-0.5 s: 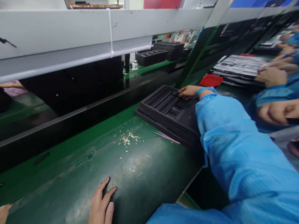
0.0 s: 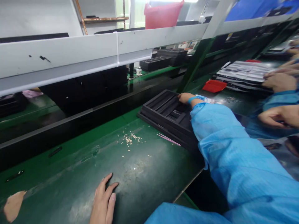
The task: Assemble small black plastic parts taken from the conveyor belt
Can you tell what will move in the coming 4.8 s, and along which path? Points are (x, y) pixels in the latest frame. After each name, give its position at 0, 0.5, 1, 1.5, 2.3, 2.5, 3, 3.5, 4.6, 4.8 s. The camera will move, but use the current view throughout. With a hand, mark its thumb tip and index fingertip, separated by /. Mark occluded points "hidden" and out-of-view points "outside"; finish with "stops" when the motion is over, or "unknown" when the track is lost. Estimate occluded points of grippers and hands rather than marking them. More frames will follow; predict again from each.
small black plastic part: (55, 152) (55, 152) (55, 152) (55, 152) (102, 148) (115, 155) (114, 157) (115, 156) (117, 157) (118, 158)
left hand: (111, 191)/(117, 183) (112, 193)/(118, 185) (112, 193)/(118, 184) (98, 166)/(103, 161) (100, 143)/(99, 144) (119, 154)/(118, 153) (119, 156)/(121, 155) (120, 156)/(121, 156) (120, 155)/(121, 157) (120, 156)/(122, 160)
right hand: (170, 95)/(172, 91) (174, 100)/(176, 96) (181, 104)/(175, 98) (143, 126)/(137, 120) (117, 147)/(116, 146) (117, 148)/(115, 147) (114, 154)/(112, 152) (117, 154)/(111, 153) (115, 154)/(113, 153) (115, 155)/(115, 153)

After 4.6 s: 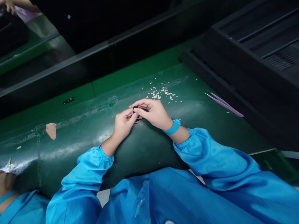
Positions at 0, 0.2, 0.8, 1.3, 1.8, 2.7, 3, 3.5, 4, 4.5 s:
small black plastic part: (137, 114) (137, 115) (135, 115) (127, 159) stops
small black plastic part: (69, 100) (69, 100) (69, 100) (73, 102) (120, 101) (137, 113) (136, 112) (138, 112) (139, 111) (137, 109)
left hand: (140, 112)/(141, 114) (140, 113)/(141, 117) (134, 109)/(134, 111) (77, 102)/(77, 99) (117, 97)/(112, 94) (138, 113)/(137, 111) (137, 114)/(137, 113) (136, 114)/(136, 113) (139, 111)/(136, 107) (137, 111)/(136, 107)
right hand: (134, 110)/(132, 108) (134, 111)/(133, 109) (136, 115)/(137, 117) (124, 164)/(118, 156) (132, 108)/(132, 102) (136, 109)/(128, 107) (136, 110)/(128, 107) (137, 110)/(128, 107) (141, 105)/(134, 104) (137, 109)/(130, 104)

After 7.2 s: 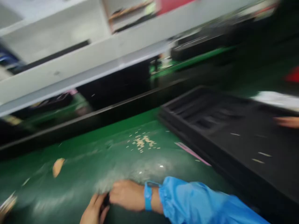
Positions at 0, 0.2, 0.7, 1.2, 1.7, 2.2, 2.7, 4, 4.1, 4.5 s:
small black plastic part: (107, 200) (111, 204) (113, 208) (117, 203) stops
small black plastic part: hidden hidden hidden (72, 143) (120, 149) (124, 149) (125, 150) (125, 151) (125, 150) (122, 151)
left hand: (112, 196)/(115, 188) (105, 214)/(111, 202) (71, 152)/(69, 152) (79, 139)/(77, 139) (121, 149)/(121, 146) (123, 150)/(125, 152) (124, 151)/(124, 156) (125, 152)/(127, 153) (125, 153)/(127, 154) (120, 148)/(119, 146)
right hand: (116, 198)/(119, 197) (114, 211)/(115, 210) (117, 213)/(117, 214) (107, 164)/(111, 164) (123, 147)/(125, 145) (119, 149)/(116, 145) (121, 149)/(118, 148) (121, 150)/(121, 148) (122, 151)/(122, 149) (120, 156)/(119, 153)

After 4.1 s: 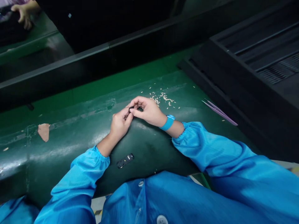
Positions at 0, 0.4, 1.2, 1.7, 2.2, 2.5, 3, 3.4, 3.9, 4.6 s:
small black plastic part: (132, 110) (127, 111) (127, 161) (126, 155) stops
small black plastic part: hidden hidden hidden hidden (56, 102) (59, 101) (127, 106) (132, 114) (130, 110) (129, 110)
left hand: (135, 113)/(135, 114) (129, 107)/(125, 105) (117, 102)/(116, 99) (72, 93)/(71, 89) (55, 105)/(54, 99) (62, 100)/(59, 99) (122, 105)/(120, 106) (135, 112)/(133, 109) (132, 112)/(134, 111) (131, 112)/(133, 116)
right hand: (130, 111)/(130, 108) (128, 117)/(127, 114) (128, 165)/(127, 165) (123, 159)/(114, 147) (122, 141)/(118, 139) (120, 139)/(118, 139) (130, 109)/(129, 98) (133, 105)/(126, 103) (129, 110)/(125, 105) (130, 109)/(125, 107)

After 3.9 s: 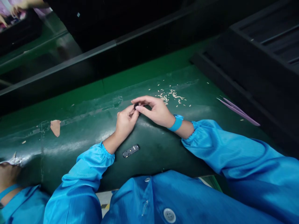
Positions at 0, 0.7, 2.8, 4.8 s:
small black plastic part: (137, 107) (136, 108) (149, 109) (132, 154)
left hand: (140, 110)/(141, 109) (138, 110)/(140, 113) (135, 109)/(131, 106) unknown
right hand: (136, 107)/(133, 102) (137, 107)/(132, 104) (136, 118)/(135, 113) unknown

